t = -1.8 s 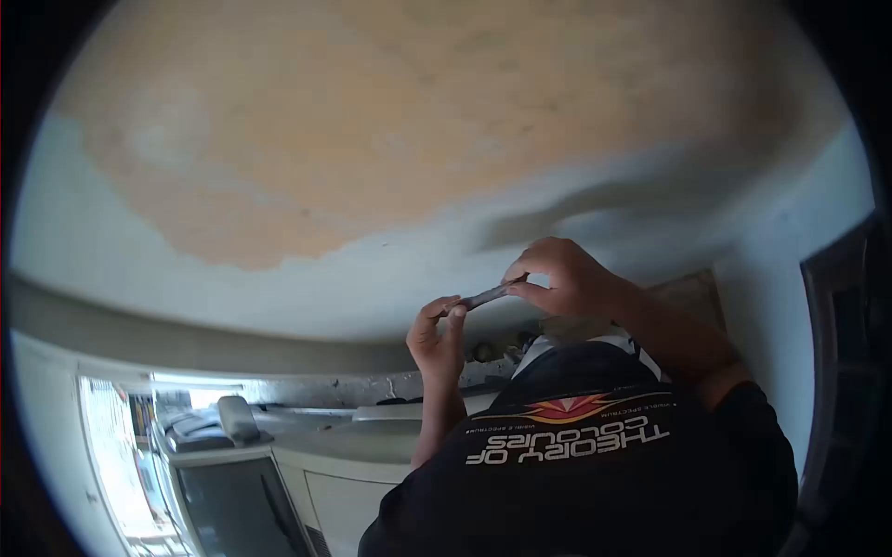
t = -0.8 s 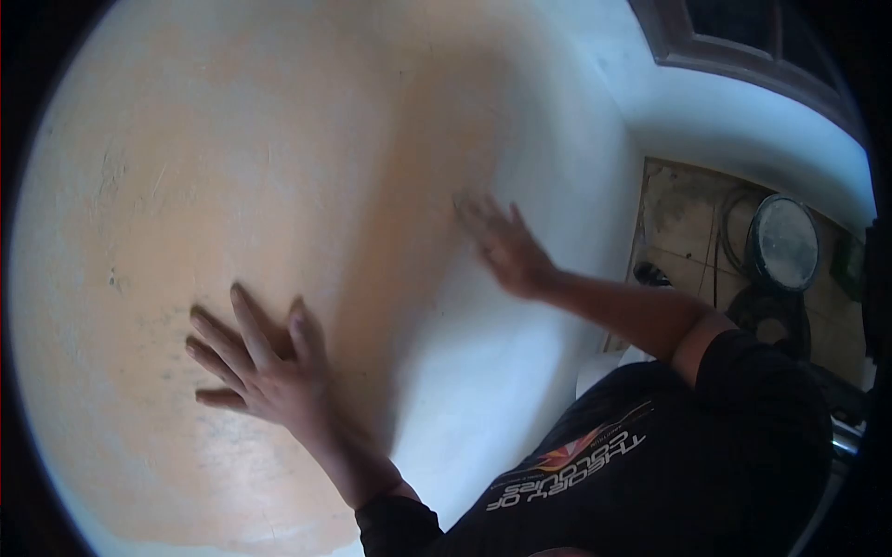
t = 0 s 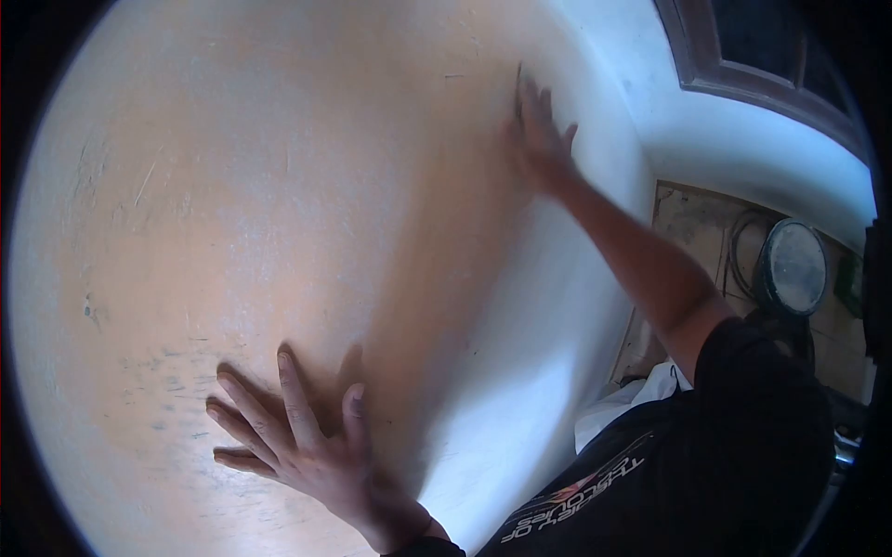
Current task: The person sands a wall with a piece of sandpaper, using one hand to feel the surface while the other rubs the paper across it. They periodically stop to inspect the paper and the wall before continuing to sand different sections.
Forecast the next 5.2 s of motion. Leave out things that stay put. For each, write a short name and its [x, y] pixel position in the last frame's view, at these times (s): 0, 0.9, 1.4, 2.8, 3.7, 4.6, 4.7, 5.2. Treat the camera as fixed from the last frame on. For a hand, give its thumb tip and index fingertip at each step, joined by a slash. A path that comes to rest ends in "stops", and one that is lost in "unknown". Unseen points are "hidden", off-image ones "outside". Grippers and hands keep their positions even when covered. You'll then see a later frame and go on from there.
folded piece of sandpaper: [519, 91] [534, 162] [546, 77] [504, 108] [575, 132] [575, 132] [553, 172] [561, 157]
right hand: [487, 130]/[528, 84] [510, 254]/[540, 169] [521, 94]/[552, 62] [465, 161]/[508, 94] [540, 152]/[577, 132] [537, 145]/[576, 131] [514, 203]/[560, 167] [529, 181]/[567, 149]

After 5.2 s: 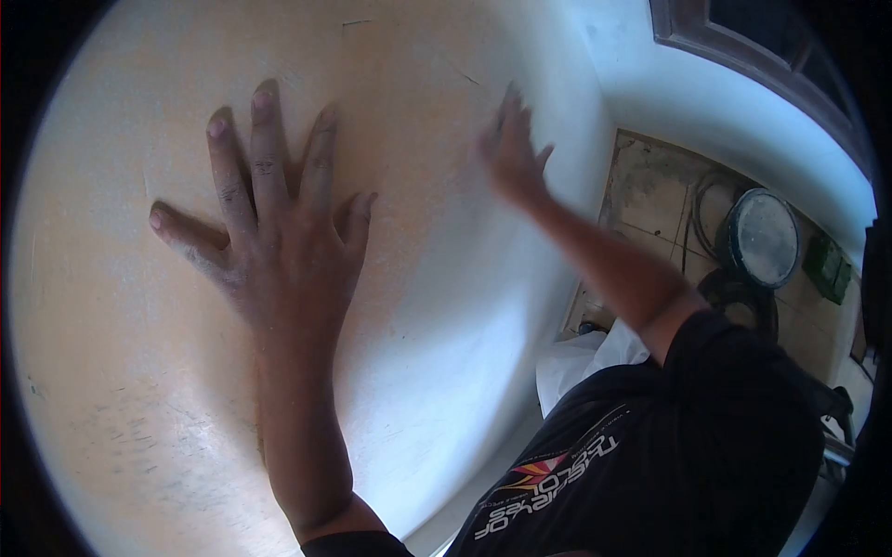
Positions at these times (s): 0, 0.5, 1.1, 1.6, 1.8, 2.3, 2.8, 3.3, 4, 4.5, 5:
folded piece of sandpaper: [505, 109] [512, 89] [469, 197] [456, 172] [507, 29] [500, 76] [491, 104] [504, 99] [472, 195] [531, 78] [497, 96]
right hand: [464, 138]/[513, 100] [473, 118]/[523, 84] [441, 280]/[469, 192] [431, 259]/[457, 163] [475, 44]/[516, 25] [456, 118]/[504, 71] [446, 168]/[488, 107] [459, 155]/[500, 111] [449, 277]/[474, 202] [514, 93]/[537, 70] [469, 128]/[506, 78]

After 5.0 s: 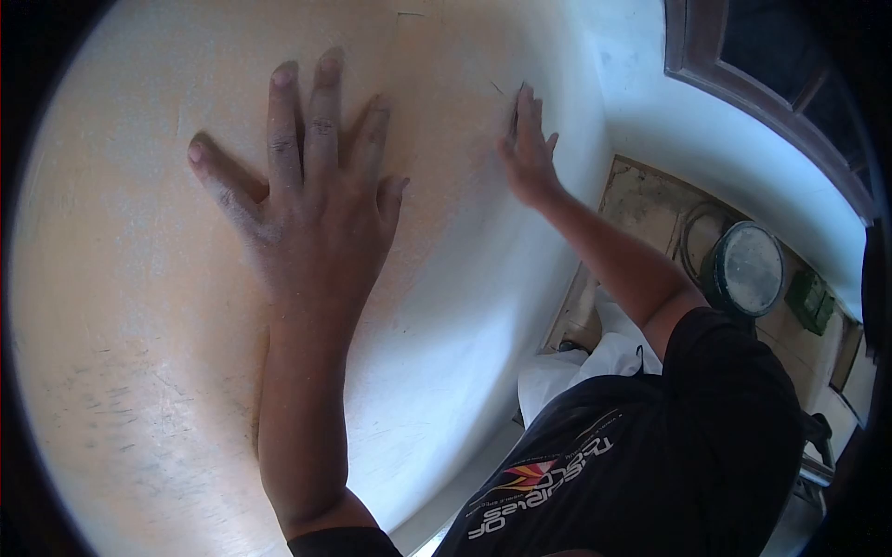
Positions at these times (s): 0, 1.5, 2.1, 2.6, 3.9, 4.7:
folded piece of sandpaper: [517, 109] [540, 65] [534, 43] [527, 50] [440, 128] [435, 109]
left hand: [397, 176]/[379, 110] [395, 177]/[377, 112] [393, 175]/[375, 112] [395, 176]/[379, 111] [363, 160]/[377, 119] [389, 168]/[377, 114]
right hand: [487, 136]/[526, 93] [521, 68]/[544, 57] [509, 47]/[543, 37] [510, 54]/[533, 42] [410, 223]/[439, 114] [398, 195]/[442, 91]

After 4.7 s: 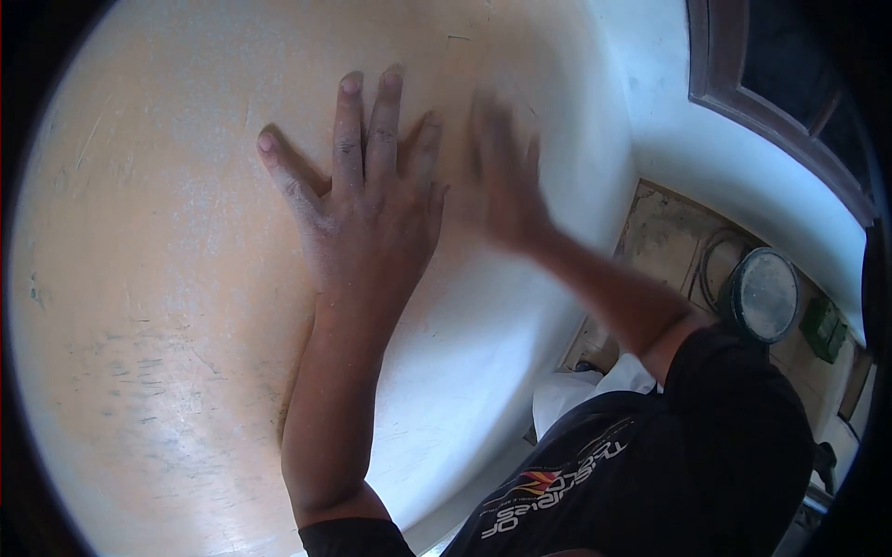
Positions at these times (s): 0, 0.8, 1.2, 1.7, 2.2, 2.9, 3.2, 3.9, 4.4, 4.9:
folded piece of sandpaper: [477, 128] [556, 116] [524, 175] [524, 166] [529, 148] [546, 141] [537, 194] [497, 397] [499, 371] [580, 285]
right hand: [438, 206]/[484, 112] [509, 149]/[555, 113] [494, 214]/[534, 161] [494, 213]/[535, 153] [496, 177]/[540, 131] [530, 157]/[557, 128] [544, 228]/[543, 193] [513, 395]/[491, 374] [512, 384]/[514, 377] [604, 262]/[589, 204]

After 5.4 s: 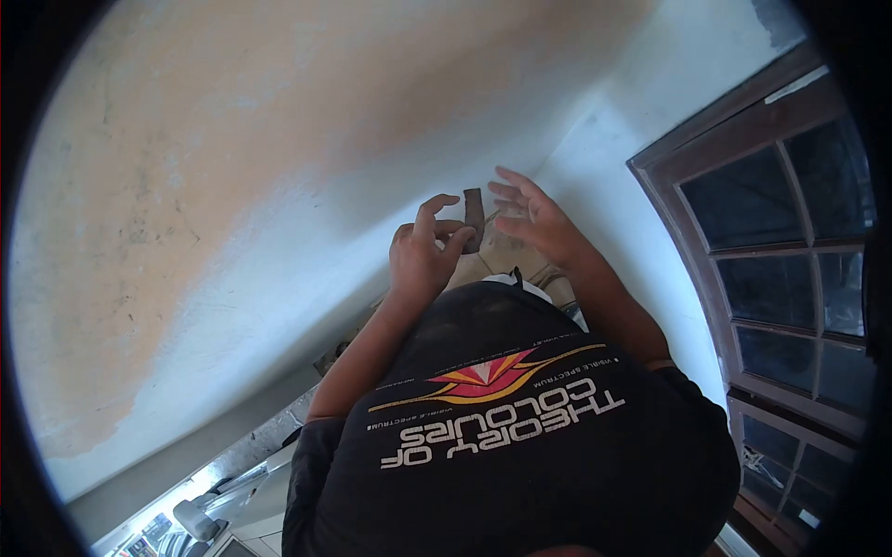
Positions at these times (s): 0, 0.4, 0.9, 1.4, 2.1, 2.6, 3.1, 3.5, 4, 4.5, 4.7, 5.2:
folded piece of sandpaper: [474, 217] [431, 248] [406, 241] [447, 219] [477, 205] [476, 206] [434, 11] [415, 4] outside outside [505, 23] outside
left hand: [466, 233]/[449, 203] [419, 274]/[413, 238] [386, 292]/[386, 257] [326, 218]/[357, 152] [188, 128]/[72, 124] [320, 151]/[276, 75] unknown
right hand: [498, 221]/[502, 171] [444, 253]/[443, 237] [416, 235]/[413, 237] [458, 204]/[452, 204] [482, 199]/[473, 192] [481, 200]/[480, 188] [439, 27]/outside [389, 71]/[410, 10] [359, 11]/outside outside [441, 72]/[512, 17] [511, 16]/outside

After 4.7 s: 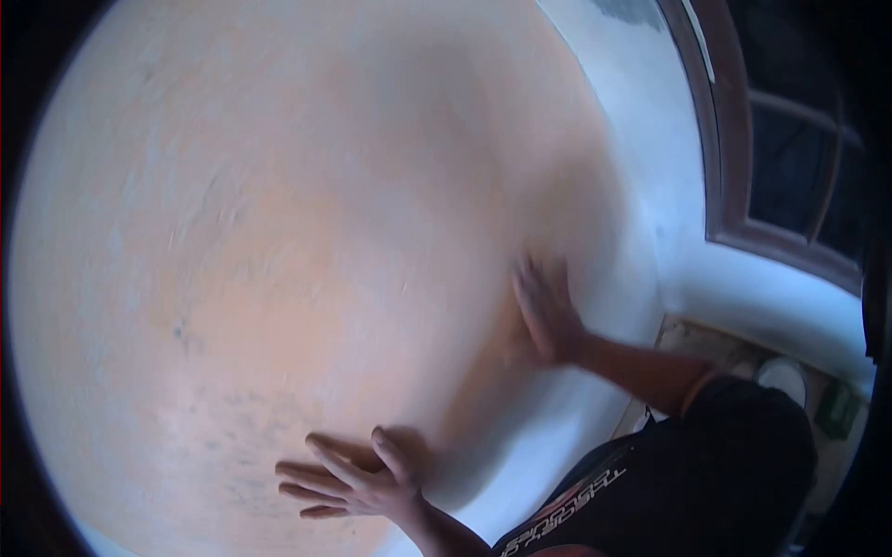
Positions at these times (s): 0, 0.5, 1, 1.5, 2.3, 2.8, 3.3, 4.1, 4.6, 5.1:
folded piece of sandpaper: [519, 283] [526, 212] [453, 118] [477, 24] [501, 19] [506, 36] [555, 109] [602, 206] [593, 146] [607, 171]
left hand: [373, 431]/[304, 439] [419, 361]/[340, 378] unknown
right hand: [506, 354]/[517, 275] [516, 278]/[519, 202] [463, 211]/[458, 121] [465, 92]/[481, 24] [494, 89]/[506, 26] [485, 118]/[498, 42] [380, 34]/outside [583, 229]/[601, 184] [577, 180]/[596, 137] [589, 200]/[611, 164]

